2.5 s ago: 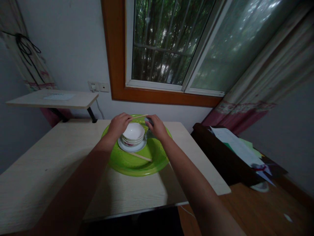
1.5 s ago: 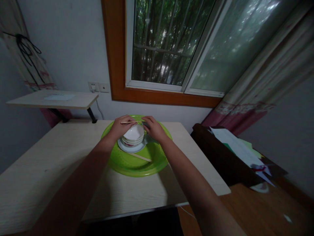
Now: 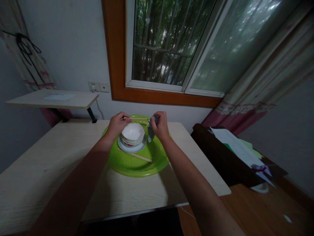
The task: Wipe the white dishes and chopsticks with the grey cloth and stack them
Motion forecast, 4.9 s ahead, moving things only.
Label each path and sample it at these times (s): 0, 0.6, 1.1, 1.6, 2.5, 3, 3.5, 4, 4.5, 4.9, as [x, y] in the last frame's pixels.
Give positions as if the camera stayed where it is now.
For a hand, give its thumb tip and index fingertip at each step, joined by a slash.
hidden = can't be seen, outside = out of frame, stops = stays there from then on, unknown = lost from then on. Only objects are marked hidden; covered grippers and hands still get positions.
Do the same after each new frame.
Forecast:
pair of wooden chopsticks: [136, 119] [138, 126] [137, 121] [136, 119] [137, 122] [138, 124] [138, 123] [137, 121] [137, 123] [137, 124]
grey cloth: [152, 128] [151, 127] [147, 123] [145, 124] [143, 126] [145, 130] [145, 131] [144, 127] [141, 128] [140, 128]
left hand: [131, 120]/[129, 119] [137, 127]/[136, 127] [133, 121]/[131, 120] [131, 120]/[129, 119] [134, 123]/[133, 122] [136, 125]/[135, 124] [133, 121]/[134, 120] [128, 116]/[127, 116] [134, 121]/[132, 121] [135, 123]/[135, 123]
right hand: [153, 119]/[154, 115] [148, 120]/[151, 117] [146, 122]/[147, 121] [149, 120]/[148, 121] [145, 125]/[140, 125] [142, 127]/[140, 125] [142, 127]/[141, 125] [147, 125]/[144, 123] [142, 127]/[140, 124] [141, 128]/[139, 126]

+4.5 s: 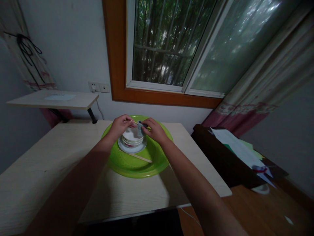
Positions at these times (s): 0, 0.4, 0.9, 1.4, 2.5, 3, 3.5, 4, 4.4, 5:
left hand: [135, 121]/[132, 121] [136, 123]/[135, 124] [128, 116]/[126, 116] [133, 122]/[133, 122] [135, 123]/[133, 123] [132, 120]/[131, 120] [121, 112]/[120, 113] [128, 116]/[126, 116] [136, 124]/[133, 123] [124, 114]/[123, 114]

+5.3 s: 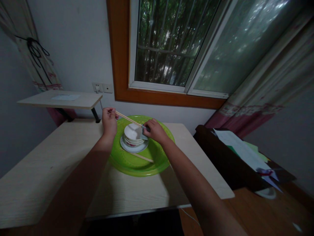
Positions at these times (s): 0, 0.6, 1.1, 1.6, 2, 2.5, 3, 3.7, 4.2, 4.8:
pair of wooden chopsticks: [129, 119] [124, 118] [131, 122] [129, 120] [124, 116] [126, 117] [131, 119] [134, 118] [137, 120] [128, 116]
grey cloth: [145, 132] [146, 131] [146, 125] [144, 130] [141, 126] [143, 125] [151, 122] [145, 126] stops
left hand: [115, 110]/[114, 110] [104, 112]/[103, 111] [117, 111]/[115, 111] [115, 110]/[113, 110] [109, 110]/[107, 110] [111, 110]/[109, 110] [117, 110]/[115, 110] [122, 111]/[122, 111] [128, 115]/[128, 115] [114, 111]/[114, 110]
right hand: [145, 130]/[144, 128] [147, 127]/[146, 126] [149, 121]/[149, 118] [145, 126]/[146, 125] [144, 132]/[143, 125] [147, 124]/[145, 124] [156, 117]/[155, 119] [146, 125]/[145, 123] [147, 125]/[145, 123] [148, 124]/[147, 124]

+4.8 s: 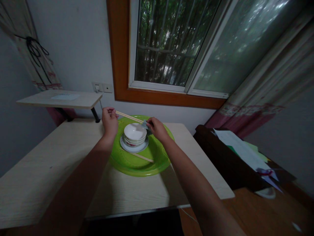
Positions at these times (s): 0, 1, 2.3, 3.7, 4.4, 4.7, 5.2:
pair of wooden chopsticks: [128, 116] [135, 119] [140, 124] [150, 137] [148, 134] [147, 133] [145, 123]
grey cloth: [146, 127] [146, 128] [142, 128] [151, 122] [160, 120] [160, 120] [158, 122]
left hand: [114, 111]/[114, 110] [122, 113]/[121, 113] [136, 122]/[135, 122] [139, 125]/[138, 127] [143, 132]/[144, 131] [143, 133]/[144, 132] [139, 128]/[138, 131]
right hand: [148, 124]/[147, 124] [146, 126]/[147, 125] [144, 127]/[144, 125] [154, 118]/[158, 116] [167, 114]/[171, 114] stops

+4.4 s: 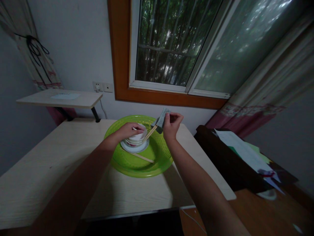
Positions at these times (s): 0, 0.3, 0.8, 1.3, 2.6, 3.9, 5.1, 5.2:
pair of wooden chopsticks: [149, 134] [148, 133] [146, 123] [142, 121] [138, 121] stops
grey cloth: [161, 120] [161, 120] [159, 123] [161, 119] [147, 128] [148, 129] [144, 129] [144, 129]
left hand: [144, 132]/[145, 132] [144, 133]/[145, 132] [139, 128]/[139, 131] [133, 121]/[134, 124] [132, 119]/[133, 121] [135, 121]/[135, 122] [138, 124]/[137, 126] [137, 123]/[137, 124]
right hand: [168, 114]/[173, 115] [168, 114]/[173, 115] [167, 114]/[172, 115] [168, 115]/[171, 114] [148, 125]/[147, 124] [149, 125]/[148, 125] [145, 126]/[144, 126] [145, 126]/[144, 126]

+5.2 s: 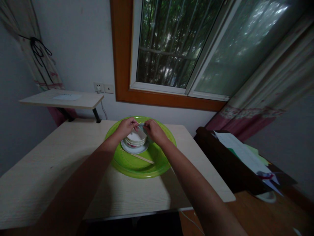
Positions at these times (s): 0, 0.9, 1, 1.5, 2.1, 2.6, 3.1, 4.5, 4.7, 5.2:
pair of wooden chopsticks: [140, 124] [136, 120] [137, 121] [140, 124] [132, 118] [139, 122] [130, 118] [135, 120] [133, 121] [137, 122]
grey cloth: [144, 130] [149, 132] [149, 132] [145, 131] [149, 131] [146, 131] [148, 131] [149, 132] [149, 132] [153, 131]
left hand: [138, 124]/[137, 126] [130, 115]/[128, 116] [131, 116]/[128, 117] [138, 123]/[136, 125] [120, 111]/[120, 114] [134, 118]/[132, 120] [115, 110]/[116, 114] [138, 122]/[138, 121] [139, 126]/[141, 124] [138, 125]/[140, 122]
right hand: [145, 127]/[144, 127] [148, 126]/[148, 127] [148, 126]/[148, 127] [145, 128]/[145, 128] [148, 125]/[149, 126] [146, 127]/[147, 127] [147, 126]/[149, 126] [151, 125]/[151, 125] [151, 125]/[151, 126] [157, 120]/[158, 121]

